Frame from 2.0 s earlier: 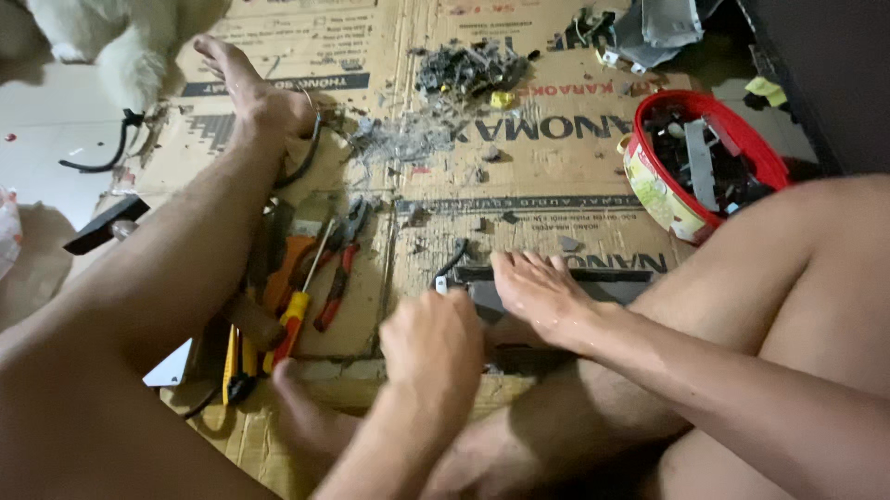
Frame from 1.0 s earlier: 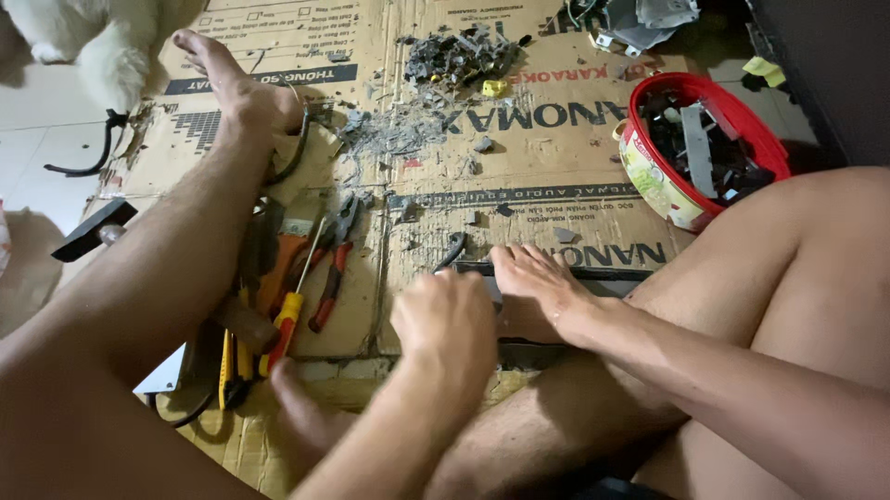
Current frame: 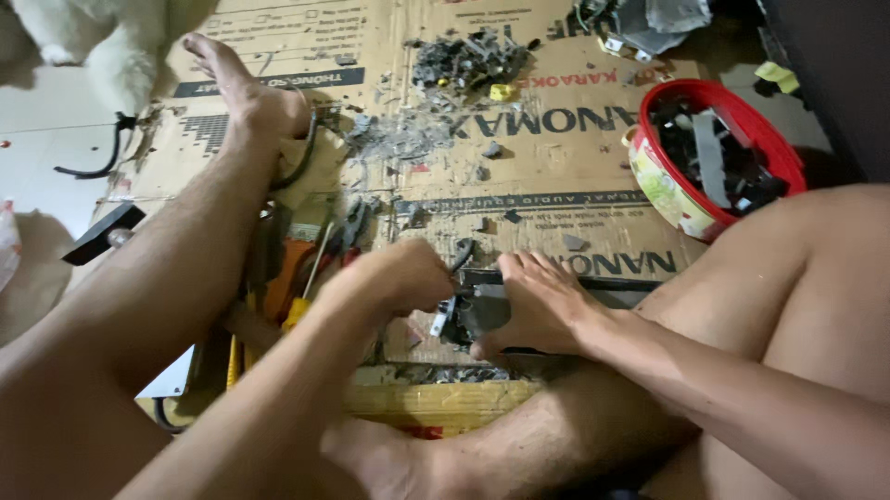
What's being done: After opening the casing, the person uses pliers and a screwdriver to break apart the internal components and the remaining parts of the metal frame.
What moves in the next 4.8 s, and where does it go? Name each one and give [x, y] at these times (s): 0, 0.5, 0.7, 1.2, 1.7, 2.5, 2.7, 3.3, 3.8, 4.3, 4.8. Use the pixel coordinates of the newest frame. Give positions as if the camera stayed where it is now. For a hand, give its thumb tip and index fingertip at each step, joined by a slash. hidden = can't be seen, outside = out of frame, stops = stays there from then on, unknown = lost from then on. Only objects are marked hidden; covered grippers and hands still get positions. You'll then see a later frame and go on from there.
metal-cased power supply: [556, 314] [550, 310] [556, 309] [552, 317] [538, 320] [546, 315] [543, 318] [503, 205] [530, 253] [525, 273] [538, 297]
small amber-handled screwdriver: hidden hidden hidden hidden [381, 329] [382, 383] stops
left hand: [443, 293]/[438, 304] [487, 331]/[478, 334] [441, 343]/[446, 315] [428, 303]/[430, 293] [390, 327]/[394, 312] [333, 318]/[311, 317] [336, 333]/[323, 331] [341, 336]/[332, 330] [340, 333]/[334, 332] [350, 338]/[333, 335] [338, 320]/[337, 314]
right hand: [476, 353]/[507, 286] [512, 303]/[514, 280] [530, 298]/[518, 288] [487, 294]/[508, 282] [471, 274]/[481, 288] [463, 317]/[490, 271] [519, 387]/[495, 275] [437, 184]/[438, 196] [456, 211]/[458, 257] [490, 306]/[485, 198] [471, 326]/[505, 249]

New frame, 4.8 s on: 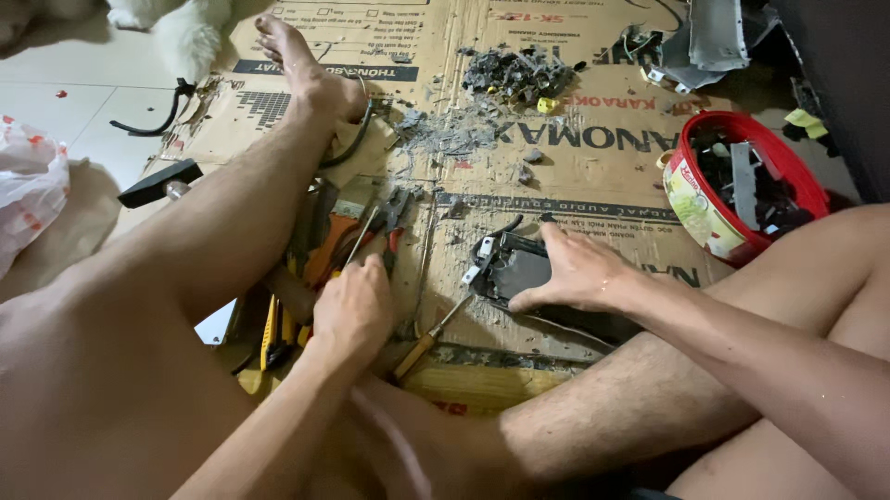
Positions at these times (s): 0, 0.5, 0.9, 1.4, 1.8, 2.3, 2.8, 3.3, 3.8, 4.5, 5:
metal-cased power supply: [570, 292] [573, 290] [580, 294] [578, 293] [589, 290] [588, 291] [584, 292] [582, 296] [585, 299] [580, 298] [576, 312]
yellow and red screwdriver: [338, 274] [351, 265] [365, 284] [479, 288] [497, 266] [502, 276] [498, 264] hidden hidden hidden [465, 308]
left hand: [375, 294]/[372, 289] [383, 298]/[376, 296] [348, 306]/[352, 295] [479, 307]/[467, 296] [484, 290]/[480, 291] [499, 301]/[488, 306] [498, 299]/[483, 297] [510, 283]/[504, 300] [483, 318]/[477, 294] [467, 319]/[464, 295] [453, 334]/[442, 308]
right hand: [506, 310]/[541, 245] [518, 308]/[553, 255] [521, 306]/[554, 258] [518, 306]/[552, 261] [520, 298]/[554, 267] [521, 296]/[553, 263] [520, 297]/[558, 266] [521, 299]/[556, 258] [520, 310]/[553, 269] [513, 316]/[545, 276] [517, 324]/[543, 277]

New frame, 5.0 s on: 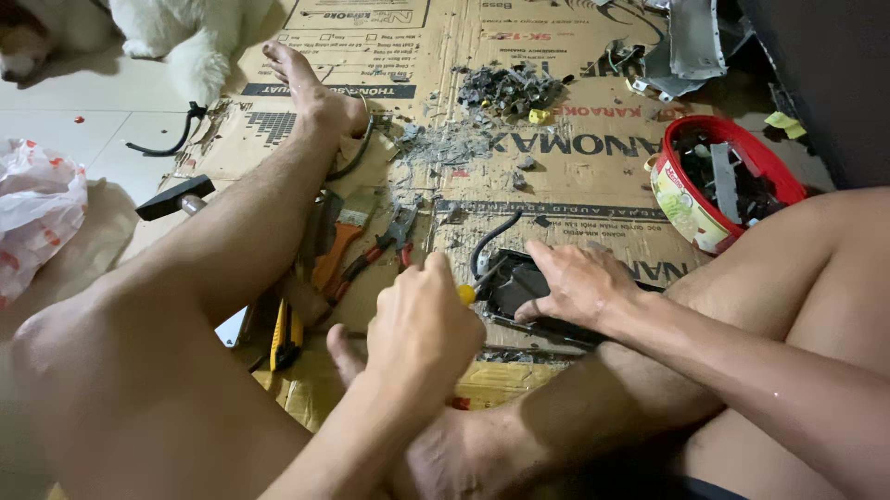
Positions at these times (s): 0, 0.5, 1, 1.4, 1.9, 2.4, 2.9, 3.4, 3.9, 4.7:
yellow and red screwdriver: [463, 296] [483, 283] [479, 287] [475, 300] [471, 316] [479, 292] [475, 322] [472, 320] [469, 317] [466, 294]
left hand: [452, 321]/[441, 298] [461, 316]/[465, 308] [458, 318]/[463, 312] [471, 310]/[474, 317] [477, 338]/[452, 321] [468, 310]/[451, 303] [482, 290]/[494, 311] [476, 309]/[467, 309] [468, 340]/[453, 334] [437, 333]/[416, 323]

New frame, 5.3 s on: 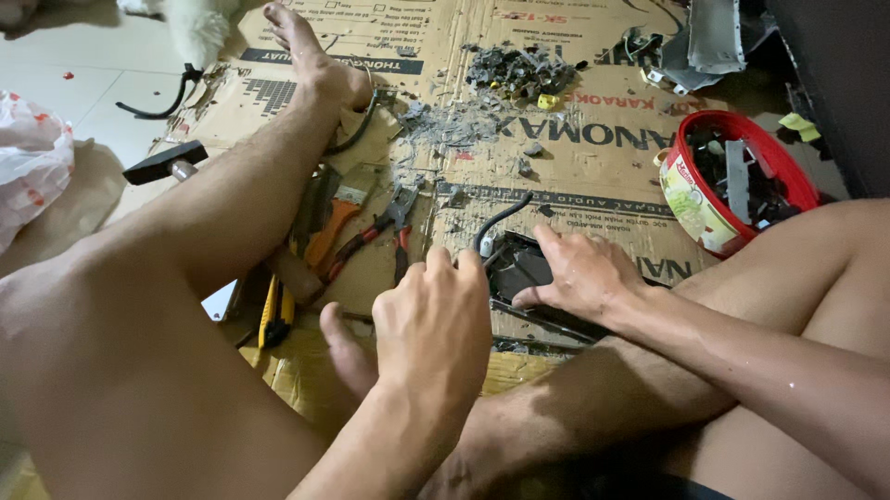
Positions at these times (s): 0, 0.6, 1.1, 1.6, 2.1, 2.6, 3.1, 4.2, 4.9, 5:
yellow and red screwdriver: [487, 265] [483, 288] hidden hidden hidden hidden [495, 265] [458, 311] [461, 301] [467, 278]
left hand: [456, 298]/[456, 283] [469, 322]/[467, 322] [513, 279]/[503, 300] [509, 281]/[492, 292] [524, 248]/[507, 259] [508, 268]/[497, 278] [503, 277]/[493, 283] [477, 293]/[466, 307] [472, 284]/[467, 293] [474, 305]/[457, 279]
right hand: [506, 307]/[546, 262] [512, 307]/[546, 254] [510, 302]/[543, 244] [517, 284]/[539, 236] [507, 289]/[536, 233] [511, 289]/[544, 244] [504, 304]/[537, 247] [507, 300]/[544, 242] [501, 294]/[547, 240] [500, 294]/[545, 241]

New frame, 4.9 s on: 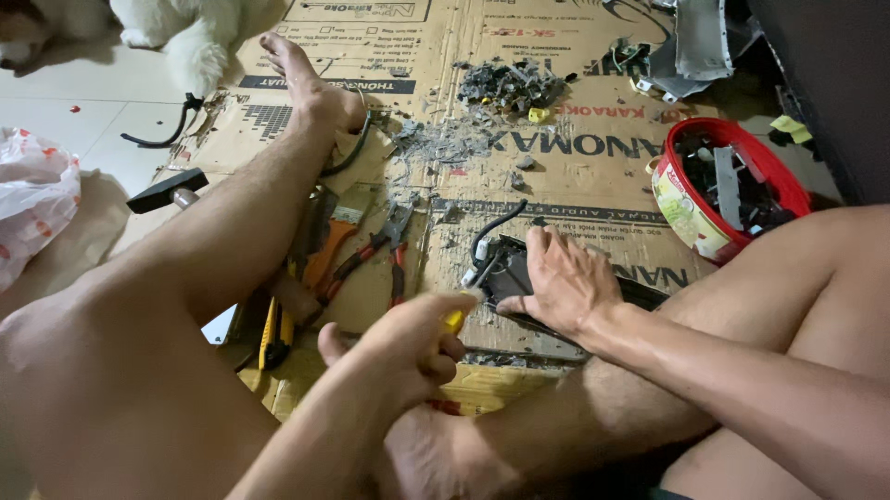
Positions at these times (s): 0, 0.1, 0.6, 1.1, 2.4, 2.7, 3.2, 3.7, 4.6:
yellow and red screwdriver: [453, 319] [459, 296] [450, 313] [457, 308] [454, 312] [450, 274] [459, 288] [458, 294] [463, 300]
left hand: [463, 302]/[459, 311] [466, 323]/[449, 297] [449, 304]/[452, 317] [453, 298]/[461, 326] [464, 295]/[459, 315] [434, 304]/[427, 294] [446, 314]/[436, 308] [453, 317]/[437, 313] [484, 322]/[447, 301]

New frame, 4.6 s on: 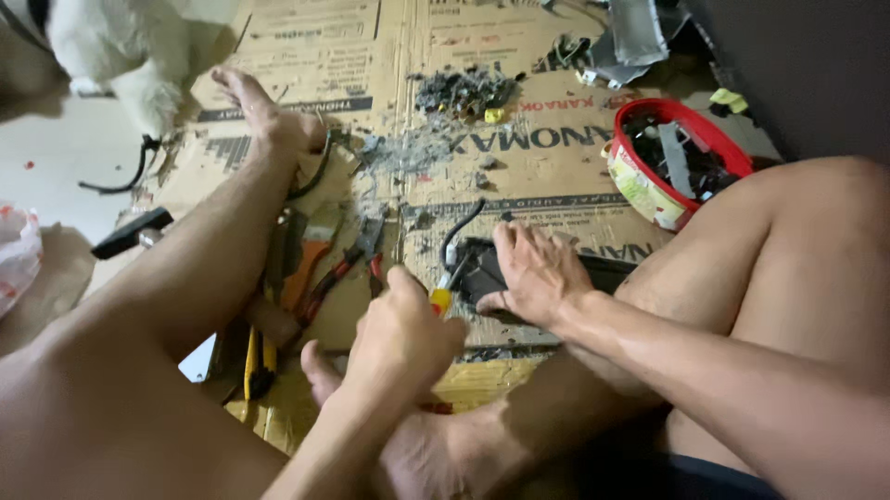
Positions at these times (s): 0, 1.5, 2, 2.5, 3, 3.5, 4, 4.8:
yellow and red screwdriver: [438, 300] [444, 320] [446, 335] [450, 291] [450, 293] [459, 280] hidden hidden
left hand: [460, 318]/[423, 303] [441, 303]/[465, 317] [451, 313]/[457, 335] [442, 296]/[437, 316] [460, 302]/[456, 320] [458, 298]/[459, 317] [465, 237]/[450, 246] [469, 266]/[457, 279]
right hand: [478, 305]/[505, 237] [481, 306]/[506, 247] [479, 313]/[503, 239] [480, 309]/[503, 246] [480, 306]/[506, 248] [480, 291]/[500, 232] [483, 281]/[496, 228] [490, 284]/[498, 223]

